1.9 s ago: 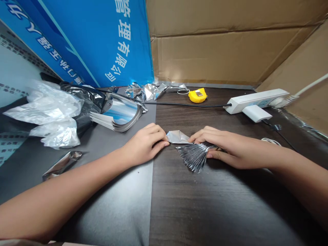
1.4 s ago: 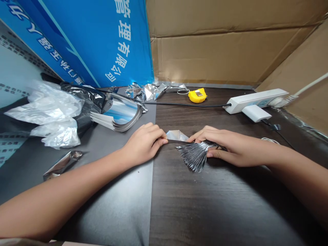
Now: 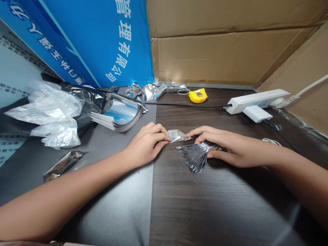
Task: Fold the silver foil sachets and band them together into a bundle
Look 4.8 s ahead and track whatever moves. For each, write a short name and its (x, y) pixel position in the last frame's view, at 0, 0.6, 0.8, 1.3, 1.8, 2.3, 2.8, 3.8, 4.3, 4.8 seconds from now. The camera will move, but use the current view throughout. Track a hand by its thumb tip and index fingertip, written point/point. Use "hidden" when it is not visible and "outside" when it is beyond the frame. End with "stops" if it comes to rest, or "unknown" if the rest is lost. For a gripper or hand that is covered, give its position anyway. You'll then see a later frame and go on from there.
fanned stack of folded foil sachets: (196, 156) (196, 155) (191, 155) (181, 153) (180, 151) (181, 151) (179, 151) (182, 146) (188, 145) (189, 151)
silver foil sachet: (175, 87) (175, 87) (175, 87) (175, 87) (175, 87) (175, 87) (175, 87) (181, 87) (176, 111) (176, 132)
left hand: (168, 140)/(172, 142) (164, 137)/(164, 134) (162, 136)/(158, 134) (166, 136)/(164, 137) (169, 140)/(170, 141) (169, 141)/(170, 142) (169, 140)/(172, 142) (172, 91)/(173, 89) (164, 112)/(163, 114) (166, 133)/(166, 136)
right hand: (204, 155)/(195, 150) (204, 155)/(186, 141) (200, 155)/(184, 145) (192, 154)/(184, 149) (191, 151)/(181, 145) (190, 151)/(178, 143) (188, 152)/(176, 143) (193, 145)/(185, 142) (199, 142)/(192, 140) (199, 148)/(185, 143)

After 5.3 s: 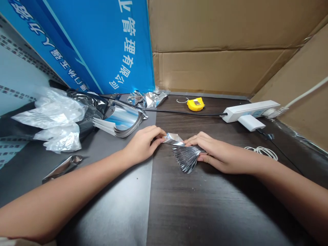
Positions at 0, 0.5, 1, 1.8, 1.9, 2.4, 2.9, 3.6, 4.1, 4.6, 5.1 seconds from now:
fanned stack of folded foil sachets: (187, 158) (186, 159) (185, 160) (182, 154) (181, 154) (177, 154) (176, 155) (176, 155) (183, 149) (189, 153) (187, 155)
silver foil sachet: (160, 98) (160, 98) (160, 98) (160, 98) (160, 98) (160, 98) (160, 98) (163, 94) (164, 93) (174, 135) (173, 138)
left hand: (163, 138)/(165, 139) (162, 139)/(163, 139) (160, 139)/(159, 140) (165, 141)/(169, 142) (166, 141)/(170, 143) (168, 144)/(173, 146) (168, 144)/(171, 147) (161, 102)/(160, 101) (162, 101)/(159, 99) (163, 139)/(161, 141) (166, 142)/(163, 143)
right hand: (196, 156)/(184, 149) (196, 156)/(184, 151) (195, 159)/(182, 151) (191, 155)/(181, 146) (189, 155)/(180, 148) (186, 156)/(174, 146) (184, 155)/(171, 142) (186, 153)/(180, 151) (192, 148)/(185, 146) (198, 151)/(189, 146) (197, 154)/(184, 146)

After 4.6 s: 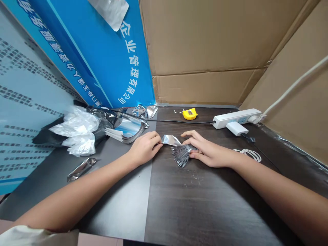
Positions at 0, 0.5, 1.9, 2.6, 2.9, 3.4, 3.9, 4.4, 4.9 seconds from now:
fanned stack of folded foil sachets: (182, 154) (180, 156) (179, 159) (175, 158) (174, 156) (173, 157) (174, 153) (177, 152) (184, 156)
silver foil sachet: (152, 111) (152, 111) (152, 111) (152, 111) (152, 111) (152, 111) (153, 110) (156, 106) (172, 140)
left hand: (161, 144)/(160, 145) (163, 146)/(162, 147) (161, 143)/(157, 145) (168, 147)/(168, 149) (168, 148)/(170, 150) (167, 149)/(171, 150) (154, 115)/(148, 107) (151, 109)/(150, 108) (164, 143)/(161, 143)
right hand: (189, 153)/(182, 149) (188, 155)/(178, 149) (186, 159)/(175, 151) (182, 157)/(173, 152) (180, 157)/(170, 147) (179, 156)/(170, 150) (182, 153)/(174, 148) (184, 151)/(177, 146) (191, 154)/(182, 149)

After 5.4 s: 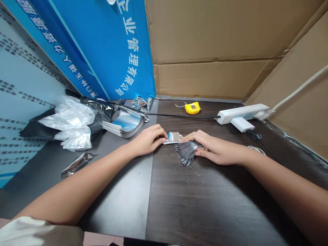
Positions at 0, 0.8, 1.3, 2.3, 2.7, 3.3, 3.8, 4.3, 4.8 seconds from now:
fanned stack of folded foil sachets: (187, 152) (186, 152) (185, 155) (183, 152) (183, 151) (183, 151) (182, 151) (182, 152) (179, 155)
left hand: (165, 138)/(166, 139) (166, 138)/(163, 140) (166, 138)/(163, 138) (170, 140)/(171, 140) (168, 137)/(168, 137) (166, 138)/(166, 139) (167, 136)/(169, 133) (170, 138)/(168, 138) (172, 141)/(173, 140)
right hand: (194, 151)/(183, 144) (193, 151)/(184, 144) (194, 153)/(182, 146) (189, 152)/(181, 144) (189, 151)/(182, 143) (190, 152)/(181, 144) (190, 152)/(181, 144) (189, 152)/(180, 144) (186, 155)/(178, 148)

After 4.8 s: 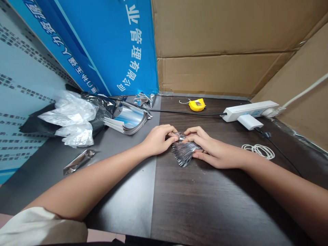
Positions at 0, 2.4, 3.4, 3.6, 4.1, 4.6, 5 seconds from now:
fanned stack of folded foil sachets: (184, 153) (184, 145) (191, 149) (190, 149) (191, 149) (190, 148) (188, 147)
silver foil sachet: (150, 100) (158, 96) (182, 131) (181, 131) (180, 131) (179, 130) (182, 128)
left hand: (177, 138)/(177, 137) (160, 105)/(155, 102) (172, 136)/(170, 137) (172, 136)/(170, 138) (172, 136)/(168, 133) (169, 134)/(167, 135) (173, 134)/(175, 132)
right hand: (192, 153)/(183, 145) (193, 144)/(185, 138) (199, 147)/(189, 142) (199, 148)/(188, 142) (199, 148)/(188, 142) (198, 148)/(187, 142) (197, 148)/(187, 139)

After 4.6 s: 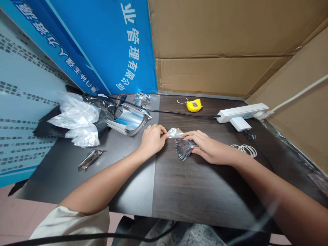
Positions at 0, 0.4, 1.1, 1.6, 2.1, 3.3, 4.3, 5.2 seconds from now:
left hand: (167, 135)/(165, 135) (171, 135)/(172, 134) (171, 135)/(172, 136) (169, 133)/(169, 132) (170, 134)/(173, 134) (170, 134)/(175, 132) (173, 135)/(178, 136) (144, 103)/(145, 97)
right hand: (192, 149)/(182, 143) (191, 148)/(182, 141) (190, 147)/(181, 139) (191, 146)/(182, 135) (191, 147)/(181, 134) (191, 148)/(181, 135) (186, 147)/(177, 129) (188, 144)/(181, 140)

